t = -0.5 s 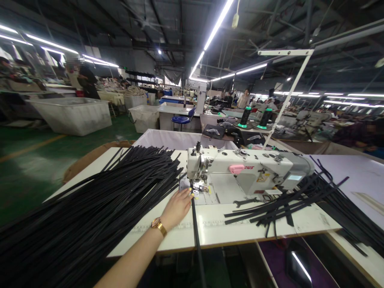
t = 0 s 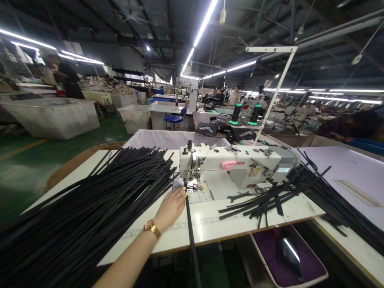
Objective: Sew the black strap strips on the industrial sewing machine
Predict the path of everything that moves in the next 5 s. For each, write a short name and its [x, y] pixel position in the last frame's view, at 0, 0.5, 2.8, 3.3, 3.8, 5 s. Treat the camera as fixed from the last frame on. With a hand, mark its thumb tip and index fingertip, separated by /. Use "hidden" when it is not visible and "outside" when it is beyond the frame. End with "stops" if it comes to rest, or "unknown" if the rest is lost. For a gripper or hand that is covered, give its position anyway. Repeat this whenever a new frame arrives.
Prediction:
black strap strip: [190, 228] [187, 227] [187, 188] [186, 187] hidden hidden
black strap strip: hidden hidden hidden hidden [196, 232] [186, 201]

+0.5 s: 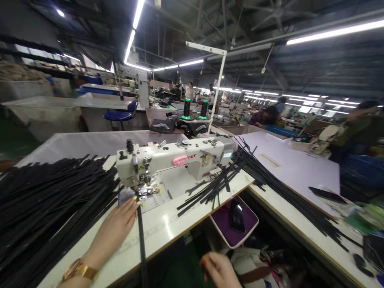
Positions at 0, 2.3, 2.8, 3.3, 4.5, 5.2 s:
black strap strip: [142, 238] [136, 196] [136, 195] hidden hidden hidden
black strap strip: hidden hidden hidden [147, 241] [136, 210] [137, 210]
left hand: [136, 215]/[139, 204] [133, 210]/[140, 201] [133, 210]/[140, 201] [129, 210]/[135, 198] [131, 209]/[138, 200] [132, 209]/[139, 199]

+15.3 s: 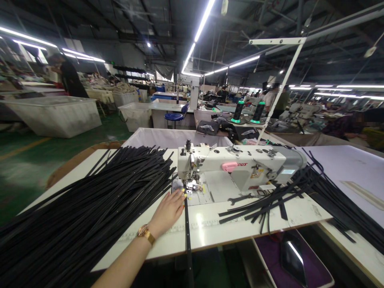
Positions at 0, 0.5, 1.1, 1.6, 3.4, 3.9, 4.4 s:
black strap strip: [188, 232] [188, 231] [187, 218] [186, 202] [185, 184] hidden hidden
left hand: [183, 205]/[187, 196] [183, 205]/[187, 196] [182, 205]/[187, 196] [182, 205]/[187, 196] [181, 176]/[184, 176] unknown

